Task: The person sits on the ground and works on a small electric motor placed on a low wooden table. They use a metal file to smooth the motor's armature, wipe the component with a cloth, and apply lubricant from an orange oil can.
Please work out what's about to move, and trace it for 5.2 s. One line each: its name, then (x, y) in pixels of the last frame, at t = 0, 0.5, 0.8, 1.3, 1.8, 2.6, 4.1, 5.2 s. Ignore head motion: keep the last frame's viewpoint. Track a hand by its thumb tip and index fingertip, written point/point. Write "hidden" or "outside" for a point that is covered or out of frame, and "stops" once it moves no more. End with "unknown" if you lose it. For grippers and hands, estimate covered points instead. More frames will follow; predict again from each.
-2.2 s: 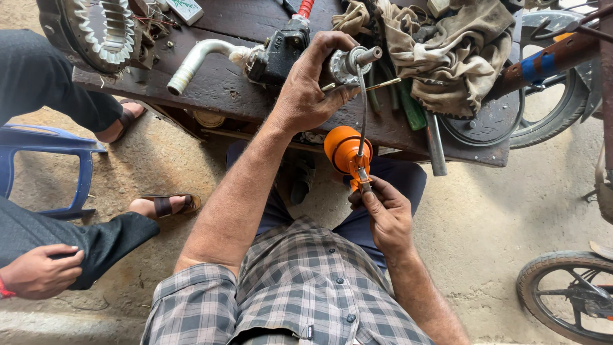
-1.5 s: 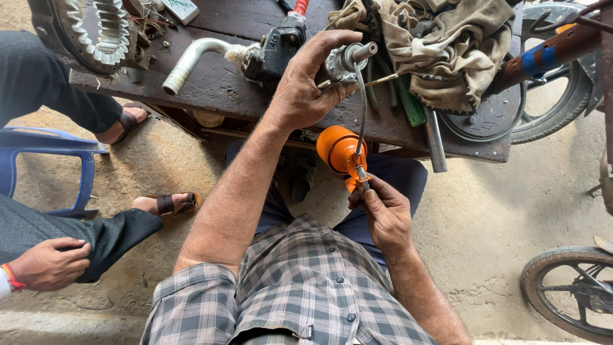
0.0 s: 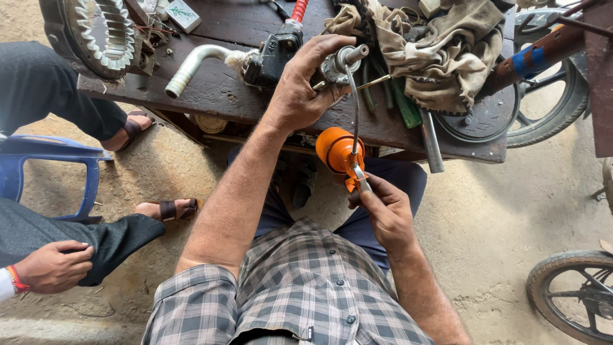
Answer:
orange oil can body: (338, 149) (350, 164) (333, 187) (325, 186) (317, 174) (295, 40) (295, 37) (302, 36)
oil can pump head with spout and lever: (355, 173) (391, 187) (365, 200) (369, 192) (362, 173) (424, 31) (400, 28) (413, 31)
left hand: (354, 92)/(350, 42) (350, 131)/(309, 82) (345, 202)/(333, 157) (309, 190)/(328, 159) (288, 155)/(332, 167) (246, 9)/(286, 39) (254, 9)/(282, 38) (257, 5)/(289, 40)
right hand: (368, 191)/(359, 176) (396, 202)/(395, 186) (372, 212)/(370, 195) (377, 201)/(372, 186) (381, 187)/(378, 163) (445, 38)/(436, 45) (416, 26)/(408, 35) (429, 25)/(422, 35)

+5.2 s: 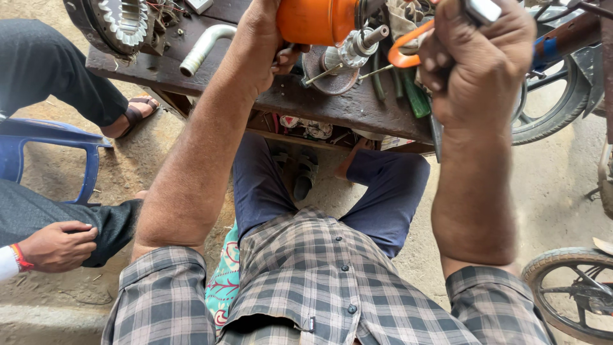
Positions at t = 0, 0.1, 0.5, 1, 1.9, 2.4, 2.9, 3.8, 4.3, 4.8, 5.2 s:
orange oil can body: (318, 18) (319, 15) (329, 15) (313, 25) (248, 80) (191, 99) (151, 109) outside outside outside outside
oil can pump head with spout and lever: (436, 11) (424, 12) (410, 12) (421, 13) (419, 11) outside outside (397, 1) outside outside (394, 2)
left hand: outside/(303, 23) outside/(309, 19) outside/(314, 20) outside/(300, 27) (263, 115)/(245, 48) (226, 115)/(187, 80) (188, 118)/(130, 90) (270, 3)/outside (262, 18)/outside unknown
right hand: (453, 4)/(444, 16) (442, 5)/(429, 18) (435, 18)/(419, 22) (436, 17)/(430, 15) (430, 18)/(429, 29) (450, 21)/(437, 26) (435, 15)/(435, 26) (418, 16)/(417, 19) (419, 16)/(418, 17) (422, 18)/(419, 23) (413, 17)/(413, 17)

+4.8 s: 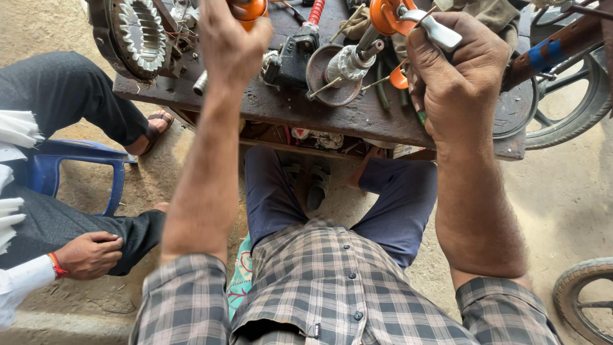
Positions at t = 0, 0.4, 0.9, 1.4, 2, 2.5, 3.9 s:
oil can pump head with spout and lever: (394, 14) (387, 18) (385, 20) (386, 23) (383, 22) (383, 17) (389, 22)
right hand: (414, 32)/(412, 36) (405, 31)/(407, 31) (407, 29)/(406, 28) (407, 32)/(404, 32) (403, 41)/(406, 37) (399, 39)/(402, 36) (402, 44)/(406, 45)

